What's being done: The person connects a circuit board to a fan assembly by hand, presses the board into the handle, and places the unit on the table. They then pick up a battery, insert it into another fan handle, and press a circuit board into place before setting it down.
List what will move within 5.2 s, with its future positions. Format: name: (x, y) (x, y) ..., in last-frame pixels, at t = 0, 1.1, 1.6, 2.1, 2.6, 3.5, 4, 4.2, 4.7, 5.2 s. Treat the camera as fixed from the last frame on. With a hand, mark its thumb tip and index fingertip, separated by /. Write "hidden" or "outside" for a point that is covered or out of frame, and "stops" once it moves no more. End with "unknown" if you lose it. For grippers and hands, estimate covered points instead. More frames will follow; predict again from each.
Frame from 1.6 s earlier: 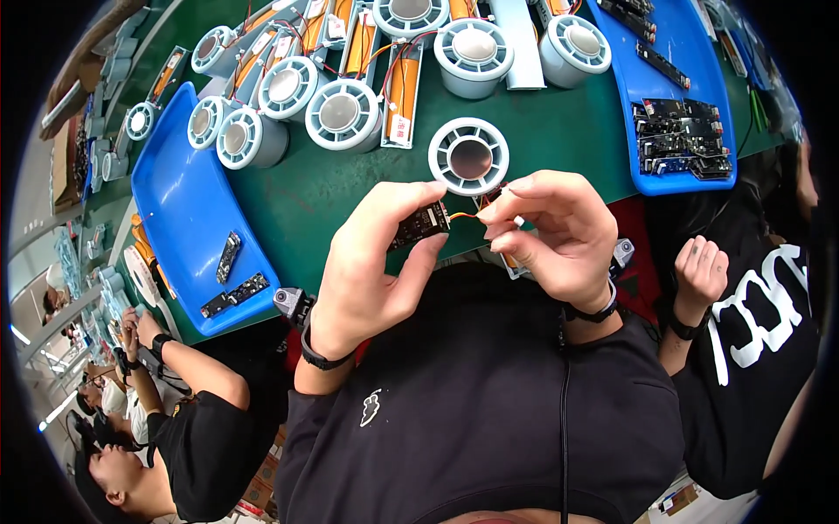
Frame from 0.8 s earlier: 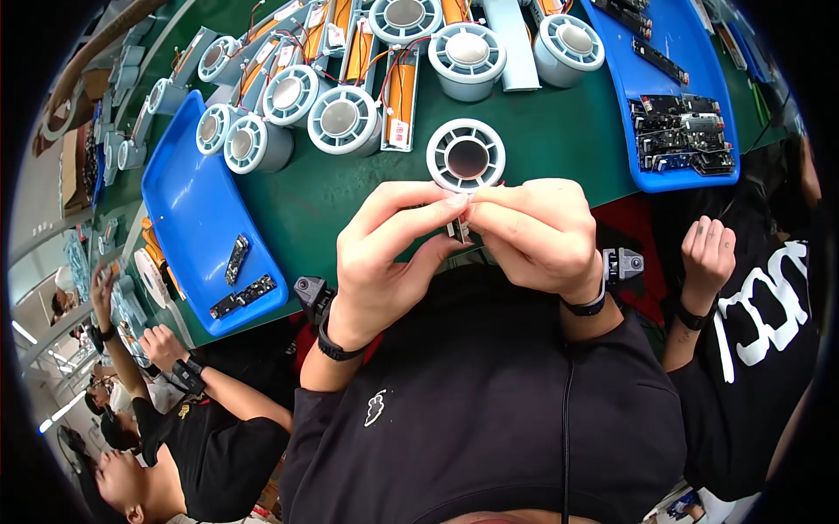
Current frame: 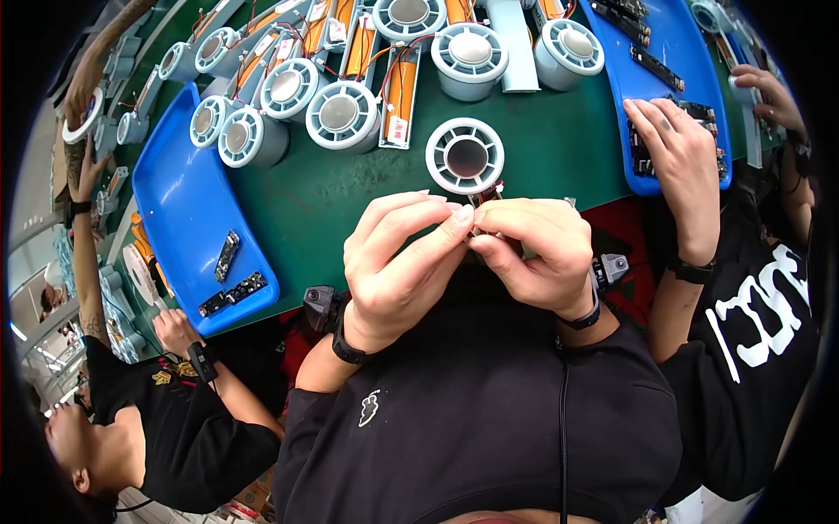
light blue fan assembly: (467, 162) (467, 162) (467, 162) (467, 162) (486, 178) (506, 188) (506, 184) (458, 139) (516, 146) (487, 157)
black circuit board: (471, 233) (423, 169) (414, 167) (461, 148) (509, 223) (545, 195) (539, 193) (555, 189) (590, 182) (540, 205)
left hand: (460, 226)/(472, 208) (466, 244)/(473, 208) (453, 223)/(459, 201) (487, 239)/(491, 206) (469, 237)/(494, 193) (505, 197)/(503, 189) (495, 196)/(500, 186) (504, 190)/(499, 175) (521, 207)/(520, 186) (489, 212)/(481, 204)
right hand: (471, 238)/(476, 218) (490, 223)/(482, 210) (488, 232)/(461, 200) (557, 204)/(545, 191) (487, 253)/(506, 229) (538, 207)/(525, 169) (538, 208)/(528, 167) (540, 204)/(528, 163) (565, 197)/(566, 164) (532, 214)/(524, 181)

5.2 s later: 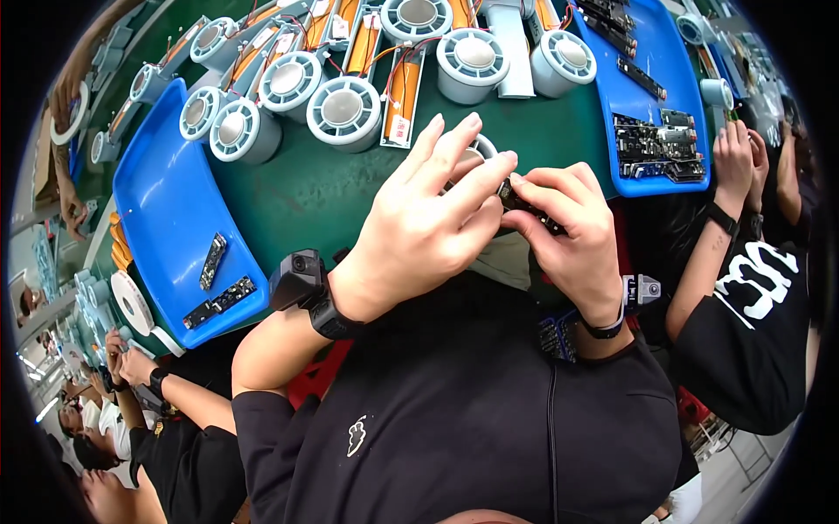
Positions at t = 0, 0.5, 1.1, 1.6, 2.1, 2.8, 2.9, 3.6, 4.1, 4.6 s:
light blue fan assembly: (482, 160) (470, 186) hidden hidden hidden hidden hidden hidden hidden hidden
light blue fan assembly with orange battery: hidden outside outside outside outside outside outside (125, 218) (149, 212) (486, 208)
light blue fan assembly with orange battery: hidden outside outside outside outside outside outside (152, 206) (176, 175) (176, 175)
left hand: (484, 214)/(478, 205) (487, 232)/(485, 228) outside outside outside outside outside (177, 217)/(135, 230) (165, 235)/(130, 207) (401, 249)/(485, 222)
right hand: (523, 215)/(517, 184) (543, 219)/(519, 189) (502, 175)/(508, 185) (506, 183)/(511, 193) (541, 175)/(528, 194) (545, 163)/(530, 180) (543, 162)/(531, 178) (536, 168)/(530, 184) (530, 169)/(525, 182) (528, 217)/(526, 195)

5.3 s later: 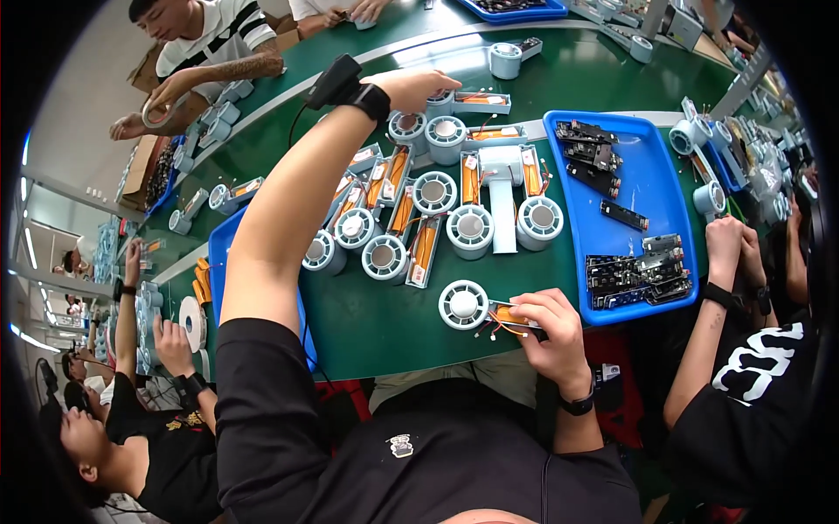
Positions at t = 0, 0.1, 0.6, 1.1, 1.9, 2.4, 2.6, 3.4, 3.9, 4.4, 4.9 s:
light blue fan assembly with orange battery: (461, 101) (467, 100) (354, 96) (390, 101) (231, 263) (236, 294) stops
light blue fan assembly with orange battery: (266, 164) (266, 164) (266, 164) (407, 108) (243, 260) (249, 275) stops
light blue fan assembly with orange battery: (232, 195) (232, 195) (232, 195) (232, 195) (232, 195) (232, 195) (253, 179) (217, 271) (225, 270) stops
black circuit board: (283, 358) (283, 358) (283, 358) (283, 358) (283, 358) (283, 358) (283, 358) (283, 358) (283, 358) (281, 335) (275, 314)
left hand: (422, 107)/(455, 88) (431, 110)/(463, 91) (329, 111)/(348, 86) (382, 138)/(387, 104) (248, 271)/(229, 272) (283, 169)/(279, 134) (284, 171)/(282, 148) (204, 246)/(221, 257) (219, 304)/(219, 286) (277, 344)/(268, 325) (272, 325)/(261, 320)
right hand: (520, 327)/(515, 311) (520, 326)/(514, 310) (520, 327)/(513, 310) (520, 326)/(518, 309) (524, 329)/(520, 312) (525, 324)/(524, 308) (526, 320)/(525, 305) (514, 332)/(513, 302) (489, 350)/(495, 314) (503, 336)/(500, 322) (492, 360)/(498, 333)

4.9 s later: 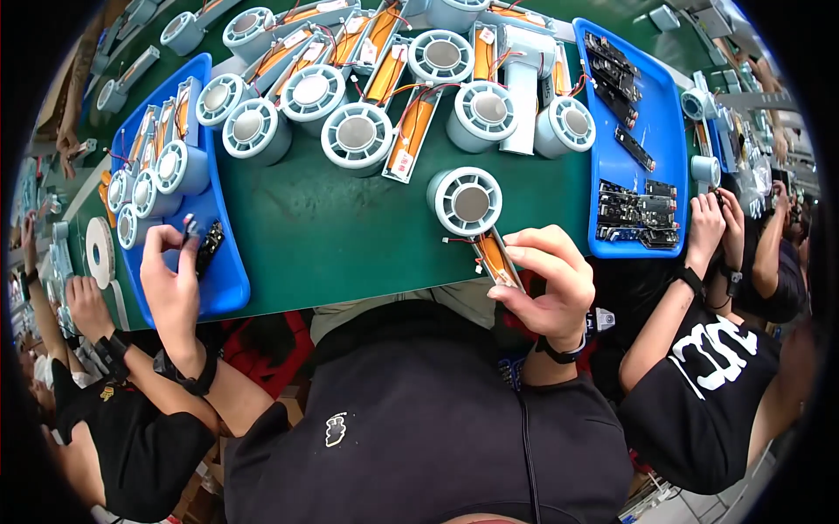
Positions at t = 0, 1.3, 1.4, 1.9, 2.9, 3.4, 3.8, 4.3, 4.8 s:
light blue fan assembly with orange battery: (477, 225) (470, 210) stops
black circuit board: (191, 232) (437, 257) (436, 261) (447, 267) (450, 270) (452, 265) (448, 268) (443, 264) (441, 254)
left hand: (190, 247)/(175, 243) (435, 268)/(449, 233) (437, 276)/(449, 235) (458, 284)/(468, 243) (462, 293)/(465, 252) (452, 285)/(461, 250) (452, 285)/(464, 251) (442, 303)/(456, 266) (434, 263)/(452, 231)
right hand: (486, 286)/(502, 254) (480, 278)/(478, 268) (478, 275)/(481, 260) (471, 272)/(472, 254) (463, 259)/(476, 257) (465, 253)/(477, 255) (450, 265)/(480, 255) (453, 271)/(487, 252) (480, 246)/(488, 234)

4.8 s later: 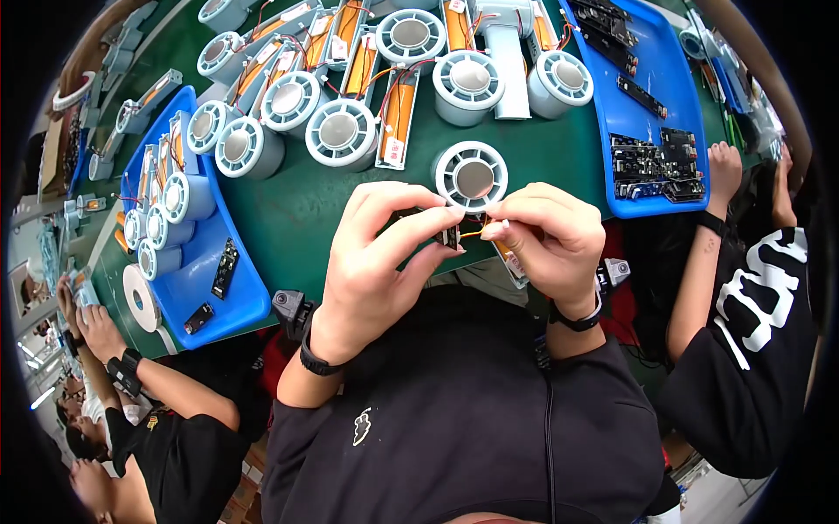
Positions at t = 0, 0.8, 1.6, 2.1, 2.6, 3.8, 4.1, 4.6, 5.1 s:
black circuit board: (450, 236) (461, 239) (460, 238) (463, 250) hidden (409, 218) (404, 202) (421, 189) (428, 182)
left hand: (445, 246)/(454, 211) (456, 258)/(467, 213) (455, 249)/(465, 210) (459, 267)/(472, 223) (460, 241)/(481, 211) (440, 270)/(468, 243) (434, 272)/(459, 246) (459, 258)/(470, 232) (461, 259)/(474, 239)
right hand: (488, 223)/(494, 209) (488, 223)/(482, 213) (481, 237)/(472, 225) (491, 240)/(480, 233) (481, 242)/(478, 220) (498, 225)/(508, 210) (504, 218)/(516, 206) (490, 240)/(485, 229) (488, 244)/(487, 238)

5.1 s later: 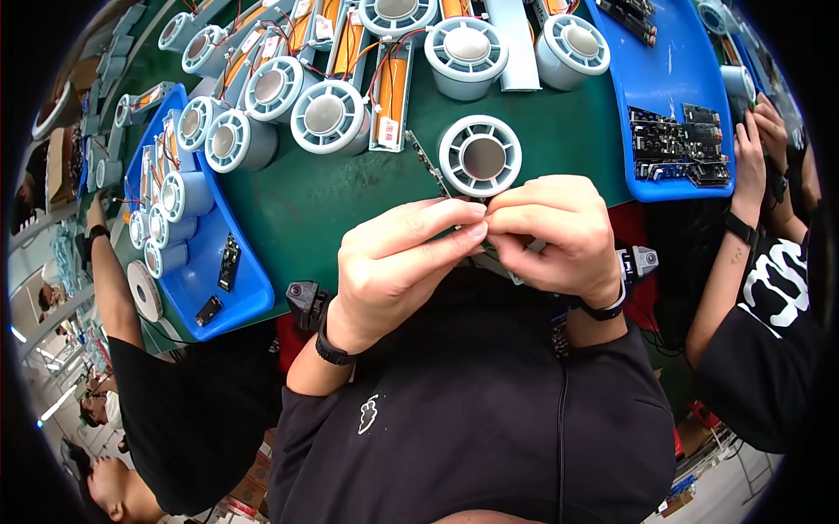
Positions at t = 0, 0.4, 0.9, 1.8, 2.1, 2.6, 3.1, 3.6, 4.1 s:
light blue fan assembly with orange battery: (481, 162) (481, 162) (481, 162) (503, 216) (509, 207) (494, 210) (483, 188) (487, 178) (484, 170)
black circuit board: (427, 164) (427, 165) (439, 156) (537, 235) (545, 198) (520, 211) (527, 221) (539, 210) (524, 198)
left hand: (467, 245)/(479, 225) (472, 250)/(482, 227) (469, 240)/(481, 221) (496, 198)/(520, 178) (505, 203)/(510, 186) (486, 215)/(491, 204) (465, 226)/(479, 199) (462, 200)/(476, 185) (466, 208)/(482, 199)
right hand: (496, 228)/(493, 223) (496, 235)/(493, 229) (492, 222)/(485, 223) (526, 258)/(544, 234) (540, 212)/(554, 193) (526, 226)/(520, 184) (528, 233)/(527, 190) (529, 224)/(547, 183) (534, 215)/(532, 175)

